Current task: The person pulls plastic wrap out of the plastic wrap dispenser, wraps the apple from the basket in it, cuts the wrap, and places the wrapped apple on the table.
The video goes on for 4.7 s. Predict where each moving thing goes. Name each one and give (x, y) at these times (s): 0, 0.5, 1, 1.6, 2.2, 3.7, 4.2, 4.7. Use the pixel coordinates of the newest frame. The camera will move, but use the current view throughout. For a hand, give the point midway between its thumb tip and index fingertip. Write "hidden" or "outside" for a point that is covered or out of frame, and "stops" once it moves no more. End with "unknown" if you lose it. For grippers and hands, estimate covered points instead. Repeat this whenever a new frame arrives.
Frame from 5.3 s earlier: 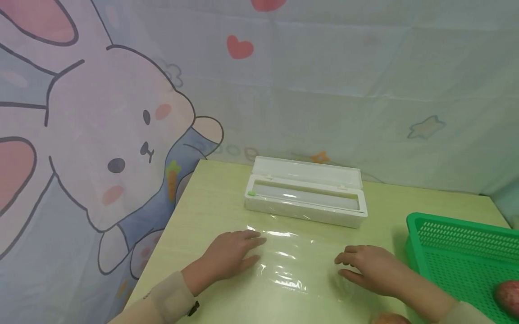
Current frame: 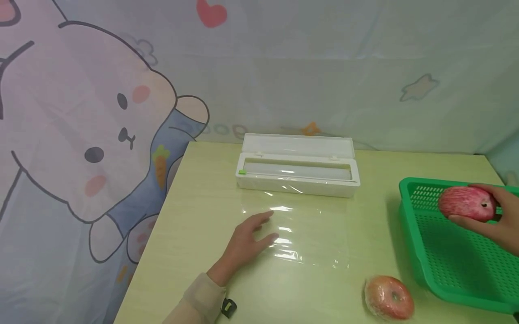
red apple: (467, 204) (360, 207) (307, 217) (302, 220) (299, 224) stops
left hand: (280, 219) (278, 219) (275, 220) (273, 221) (273, 221) (262, 245) (257, 246) (259, 242)
right hand: (452, 197) (355, 203) (309, 212) (302, 214) (300, 216) (328, 258) (330, 262) (331, 261)

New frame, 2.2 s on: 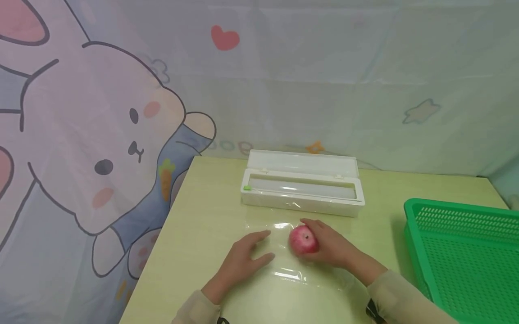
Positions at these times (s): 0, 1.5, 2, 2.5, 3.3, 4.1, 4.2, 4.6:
clear plastic wrap sheet: (295, 252) (295, 253) (295, 253) (296, 253) (297, 244) (299, 242) stops
left hand: (277, 236) (265, 261) (260, 262) (262, 258) (268, 250) (269, 246) (269, 245) (269, 240)
right hand: (304, 232) (332, 277) (335, 281) (335, 281) (334, 276) (341, 262) (341, 261) (343, 253)

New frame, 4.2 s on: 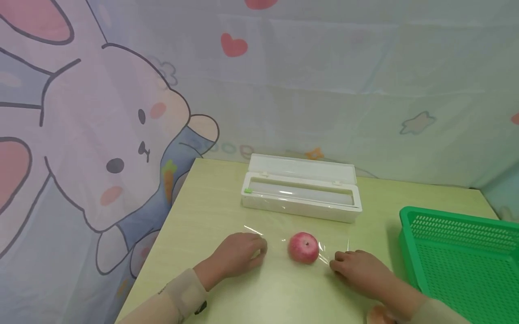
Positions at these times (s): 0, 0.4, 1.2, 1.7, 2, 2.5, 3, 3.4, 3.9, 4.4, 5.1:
red apple: (303, 248) (303, 248) (305, 248) (305, 247) (306, 247) (305, 245) (307, 244) (306, 244) (307, 243) (305, 241) (305, 236)
clear plastic wrap sheet: (298, 245) (300, 245) (302, 245) (303, 245) (305, 245) (304, 244) (305, 243) (304, 242) (305, 241) (303, 239) (304, 235)
left hand: (268, 247) (268, 242) (306, 248) (311, 243) (311, 242) (312, 239) (310, 238) (309, 237) (307, 235) (304, 233) (299, 244)
right hand: (338, 264) (340, 257) (337, 253) (339, 254) (340, 253) (324, 241) (314, 241) (311, 239) (309, 238) (307, 238) (308, 233)

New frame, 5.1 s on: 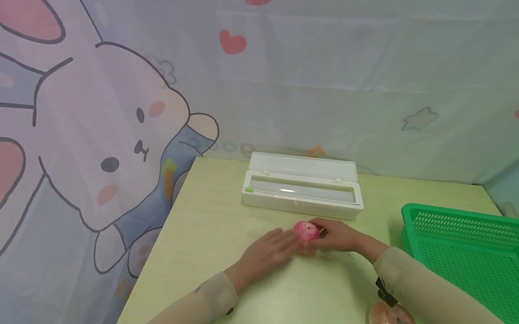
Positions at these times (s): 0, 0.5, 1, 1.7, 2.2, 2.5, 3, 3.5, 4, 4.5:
red apple: (306, 235) (307, 235) (310, 234) (309, 228) (310, 224) (310, 223) (310, 220) (312, 218) stops
clear plastic wrap sheet: (305, 233) (307, 233) (310, 232) (309, 226) (310, 222) (310, 221) (310, 219) (312, 217) stops
left hand: (300, 242) (304, 231) (314, 229) (315, 222) (318, 218) (319, 218) (317, 214) stops
right hand: (309, 231) (310, 229) (313, 230) (321, 226) (316, 219) (316, 218) (316, 215) (315, 212) (315, 211) (317, 208)

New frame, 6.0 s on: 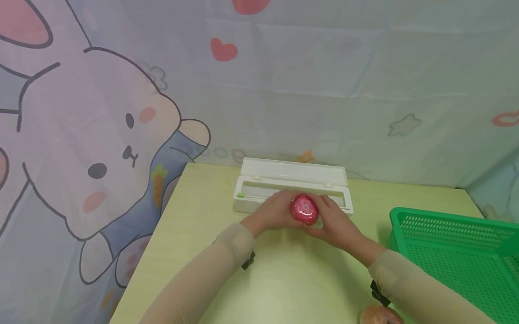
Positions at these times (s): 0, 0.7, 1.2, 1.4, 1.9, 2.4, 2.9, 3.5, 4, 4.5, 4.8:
red apple: (304, 210) (307, 205) (311, 200) (311, 199) (312, 193) (312, 188) (312, 182) (313, 174) (315, 175) (311, 197) (309, 211)
clear plastic wrap sheet: (304, 210) (307, 205) (311, 200) (312, 199) (313, 193) (312, 188) (312, 184) (313, 176) (315, 176) (312, 198) (310, 212)
left hand: (311, 206) (303, 206) (304, 200) (308, 195) (307, 187) (307, 182) (308, 177) (310, 169) (310, 171) (309, 193) (308, 206)
right hand: (307, 207) (308, 203) (310, 198) (310, 196) (313, 189) (312, 183) (313, 178) (314, 171) (315, 171) (313, 193) (311, 206)

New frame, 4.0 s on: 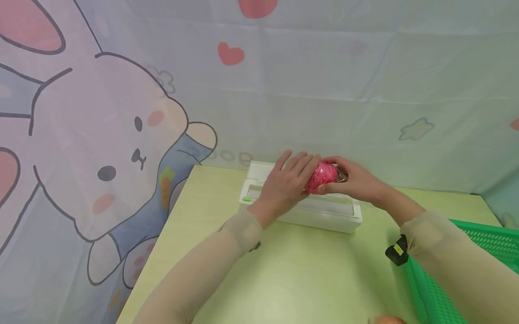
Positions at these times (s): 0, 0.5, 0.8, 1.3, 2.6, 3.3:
red apple: (323, 178) (319, 201) (316, 215) (315, 224) (313, 214) (317, 182)
clear plastic wrap sheet: (323, 180) (320, 202) (317, 216) (316, 225) (313, 216) (316, 185)
left hand: (318, 174) (317, 197) (316, 210) (314, 220) (315, 211) (318, 182)
right hand: (322, 175) (320, 197) (319, 210) (318, 218) (318, 211) (323, 183)

